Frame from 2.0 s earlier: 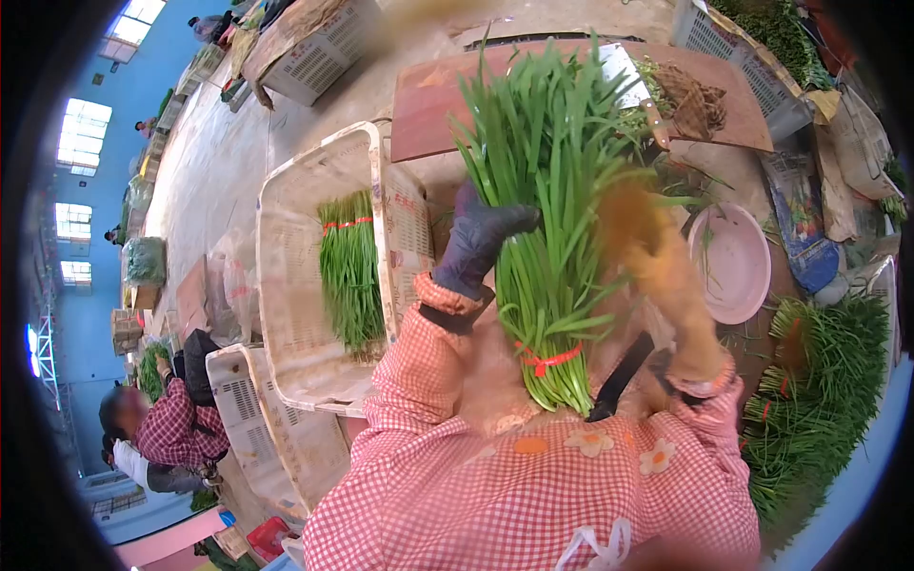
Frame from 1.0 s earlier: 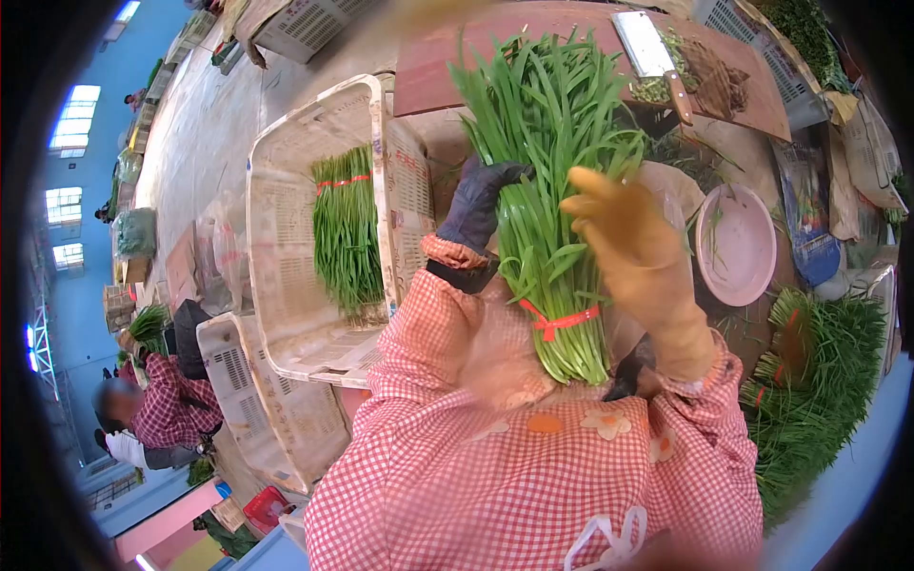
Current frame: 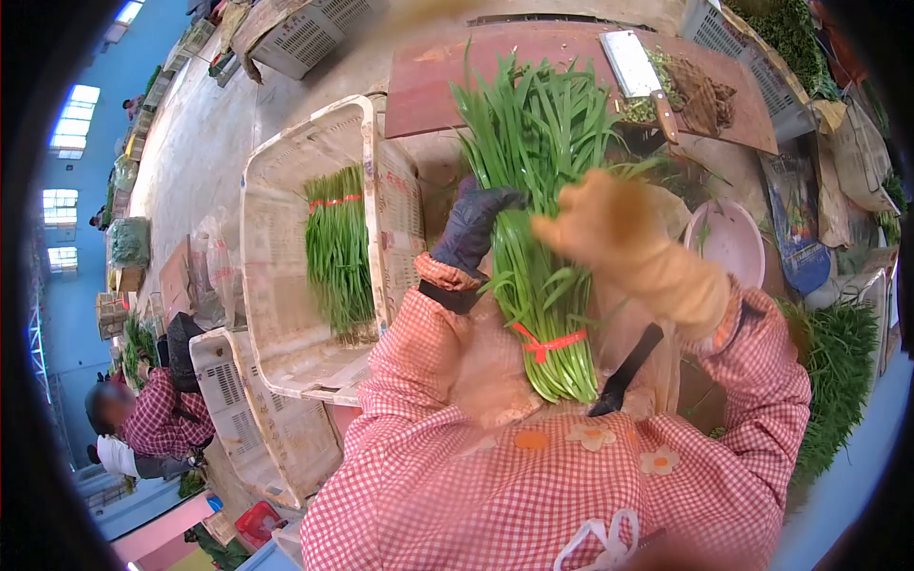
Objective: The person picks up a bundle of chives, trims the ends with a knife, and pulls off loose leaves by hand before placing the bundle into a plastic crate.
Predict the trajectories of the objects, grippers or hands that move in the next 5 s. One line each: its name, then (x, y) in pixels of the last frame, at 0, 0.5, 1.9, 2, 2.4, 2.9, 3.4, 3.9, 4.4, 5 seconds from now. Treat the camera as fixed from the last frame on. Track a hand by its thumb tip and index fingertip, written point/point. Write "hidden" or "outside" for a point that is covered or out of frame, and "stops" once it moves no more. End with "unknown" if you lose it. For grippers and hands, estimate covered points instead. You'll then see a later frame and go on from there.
chive bundle tied with red band: (540, 221) (548, 227) (534, 221) (535, 221) (526, 227) (527, 227) (546, 241) (539, 212) (566, 228) (538, 209)
left hand: (515, 194)/(522, 179) (519, 188)/(505, 159) (511, 204)/(507, 177) (517, 204)/(512, 175) (515, 204)/(514, 170) (517, 203)/(517, 173) (538, 205)/(538, 181) (465, 170)/(489, 152) (455, 277)/(450, 273) (574, 311)/(614, 224)
right hand: (561, 235)/(555, 227) (623, 172)/(640, 152) (652, 60)/(668, 31) (598, 91)/(583, 47) (520, 174)/(503, 130) (515, 176)/(511, 135) (566, 143)/(556, 113) (753, 230)/(730, 214) (636, 335)/(675, 264) (635, 327)/(666, 269)

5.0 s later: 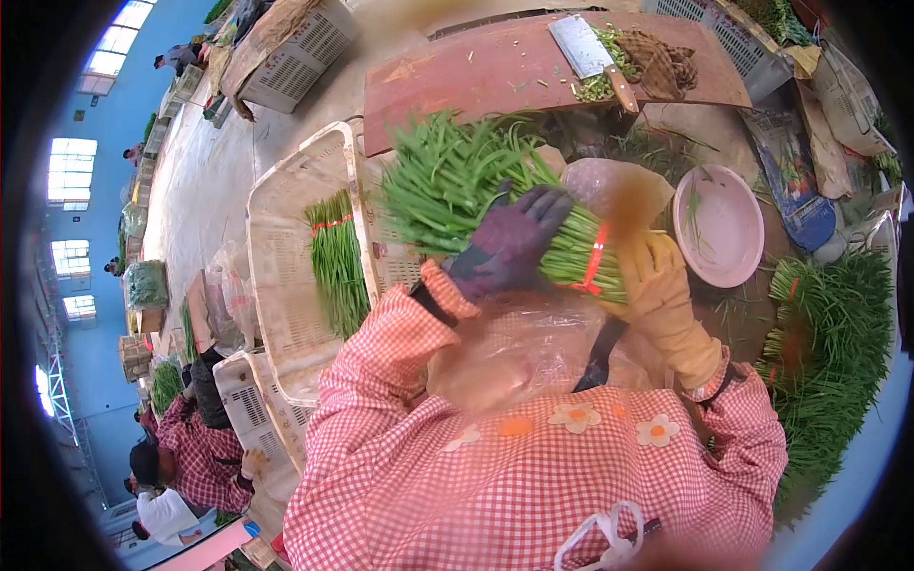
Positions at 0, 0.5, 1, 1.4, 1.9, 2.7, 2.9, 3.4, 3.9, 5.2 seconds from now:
chive bundle tied with red band: (493, 197) (486, 203) (497, 220) (485, 223) (494, 221) (486, 227) (494, 234) (487, 226) (499, 218) (562, 215)
left hand: (545, 290)/(569, 198) (566, 295)/(604, 242) (600, 280)/(618, 241) (598, 263)/(615, 240) (602, 288)/(618, 248) (602, 295)/(621, 257) (591, 299)/(616, 266) (590, 292)/(614, 253) (560, 266)/(578, 224) (571, 264)/(595, 191)
right hand: (609, 298)/(626, 233) (607, 291)/(622, 241) (659, 258)/(648, 229) (538, 247)/(500, 240) (471, 134)/(452, 117) (526, 203)/(493, 180) (515, 202)/(483, 186) (540, 86)/(534, 72) (596, 306)/(616, 224) (649, 269)/(686, 220)

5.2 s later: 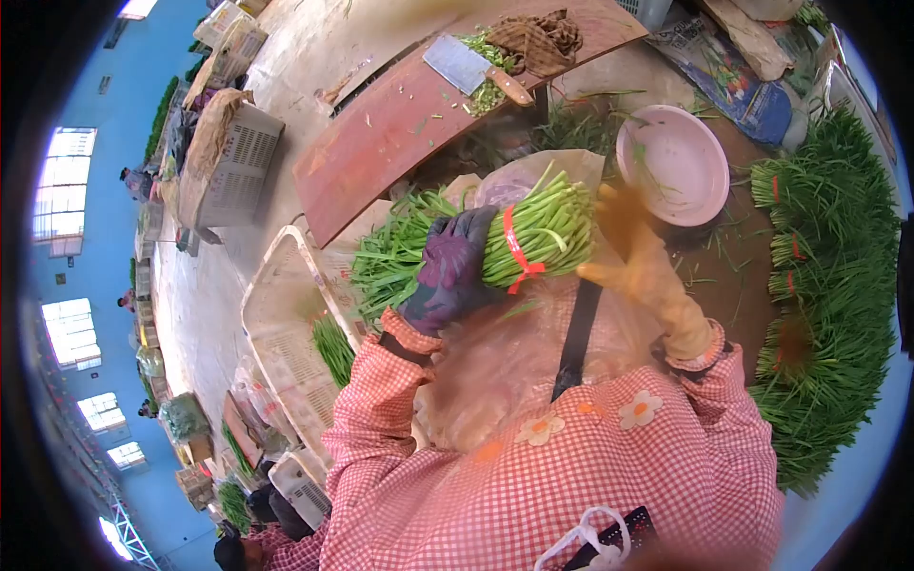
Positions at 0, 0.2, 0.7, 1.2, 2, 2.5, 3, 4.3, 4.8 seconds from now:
chive bundle tied with red band: (478, 246) (465, 247) (324, 184) (350, 144) (360, 139) stops
cleaver with wooden handle: (470, 70) (470, 70) (470, 70) (462, 68) (466, 60) (431, 81) (437, 103) (440, 97) (424, 78)
left hand: (509, 286)/(498, 210) (493, 280)/(475, 213) (360, 194)/(315, 145) (402, 150)/(377, 110) (427, 112)/(415, 95) (431, 120)/(407, 97) (420, 107)/(414, 101) (430, 120)/(412, 100) (428, 114)/(414, 99)
right hand: (581, 261)/(605, 191) (553, 253)/(564, 174) (409, 113)/(374, 49) (510, 96)/(504, 70) (485, 105)/(488, 87) (464, 122)/(466, 99) (457, 137)/(466, 119) (460, 138)/(471, 133) (443, 108)/(454, 109)

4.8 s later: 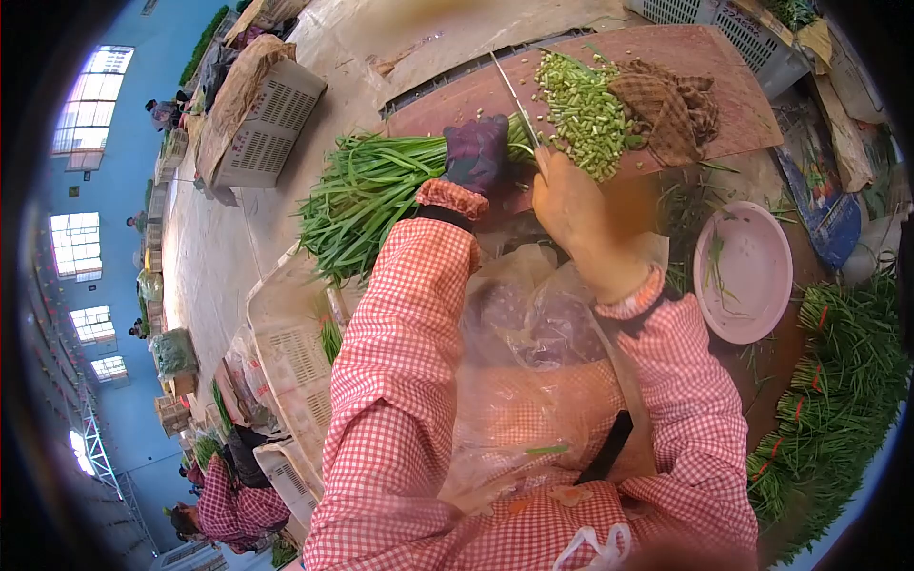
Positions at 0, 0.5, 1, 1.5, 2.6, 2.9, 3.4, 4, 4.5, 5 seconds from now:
chive bundle tied with red band: (414, 171) (414, 172) (415, 171) (413, 176) (437, 402) (433, 426) (460, 424) (502, 413) (491, 415) (520, 428)
cleaver with wooden handle: (523, 117) (541, 142) (526, 119) (564, 101) (579, 101) stops
left hand: (511, 159)/(498, 134) (510, 164)/(498, 133) (506, 151)/(498, 132) (481, 212)/(446, 124) (465, 429)/(434, 376) (464, 452)/(433, 407) (486, 452)/(453, 410) (545, 448)/(503, 397) (532, 443)/(503, 393) (543, 469)/(493, 404)
right hand: (541, 175)/(552, 174) (557, 205)/(574, 200) (538, 175)/(551, 180) (591, 135)/(599, 142) (516, 397)/(507, 379) (640, 363)/(642, 342) (531, 489)/(551, 491) (631, 422)/(642, 427) (691, 380)/(696, 371) (599, 410)/(622, 358)

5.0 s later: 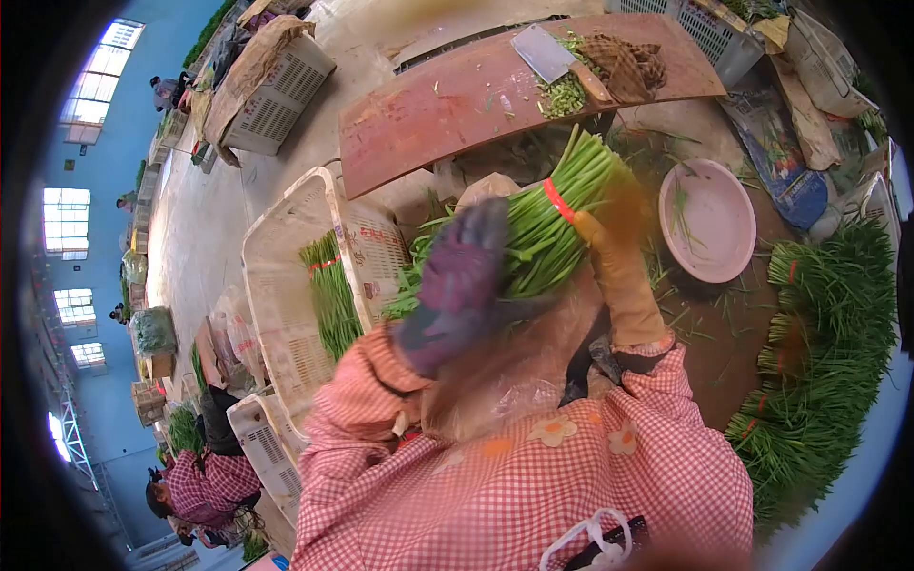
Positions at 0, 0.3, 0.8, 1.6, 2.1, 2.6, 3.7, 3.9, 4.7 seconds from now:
chive bundle tied with red band: (511, 236) (513, 233) (501, 222) (522, 248) (512, 251) (510, 252) (527, 223) (528, 217) (519, 227)
left hand: (534, 296)/(490, 189) (564, 276)/(549, 183) (530, 260)/(519, 184) (565, 269)/(544, 204) (557, 270)/(544, 198) (552, 273)/(541, 198) (550, 268)/(538, 187) (558, 269)/(540, 189) (543, 270)/(523, 197)
right hand: (577, 213)/(589, 181) (579, 217)/(586, 183) (588, 269)/(588, 222) (632, 218)/(647, 197) (633, 205)/(640, 200) (621, 207)/(640, 193) (643, 262)/(657, 234) (616, 249)/(638, 215) (636, 220)/(644, 180)

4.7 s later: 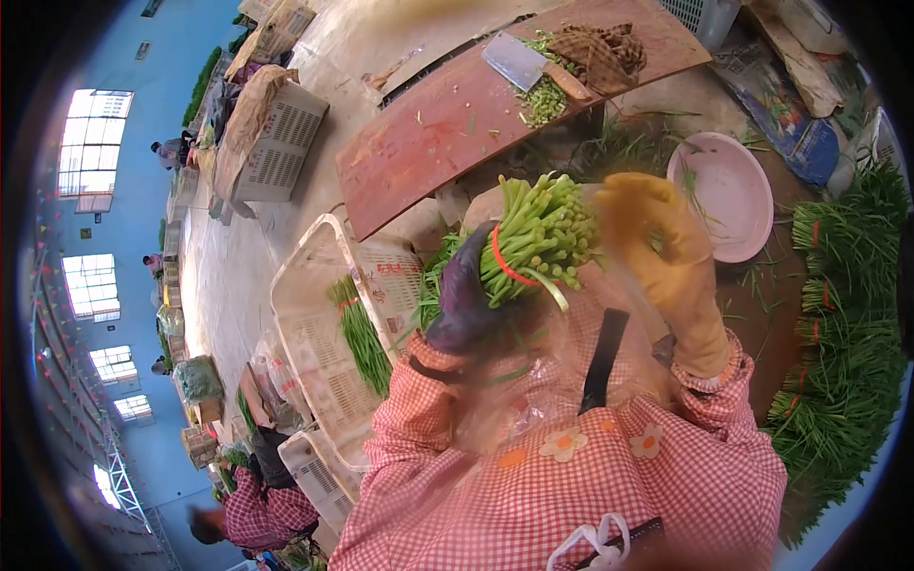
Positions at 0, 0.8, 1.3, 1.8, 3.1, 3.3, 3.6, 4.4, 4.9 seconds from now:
chive bundle tied with red band: (507, 257) (497, 248) (496, 240) (489, 238) (494, 237) (492, 237) (495, 236) (502, 235) (465, 260)
single loose chive leaf: hidden hidden hidden hidden (702, 225) (714, 265) hidden hidden hidden
left hand: (537, 295)/(506, 226) (521, 294)/(500, 222) (516, 293)/(496, 212) (521, 292)/(495, 214) (517, 289)/(496, 209) (510, 293)/(494, 214) (520, 290)/(498, 214) (514, 290)/(499, 210) (473, 295)/(466, 233)
right hand: (616, 237)/(615, 194) (668, 233)/(671, 222) (549, 262)/(565, 214) (542, 237)/(537, 208) (840, 194)/(835, 168) (860, 224)/(857, 202) (661, 262)/(660, 223) (605, 216)/(610, 206) (651, 249)/(656, 239)

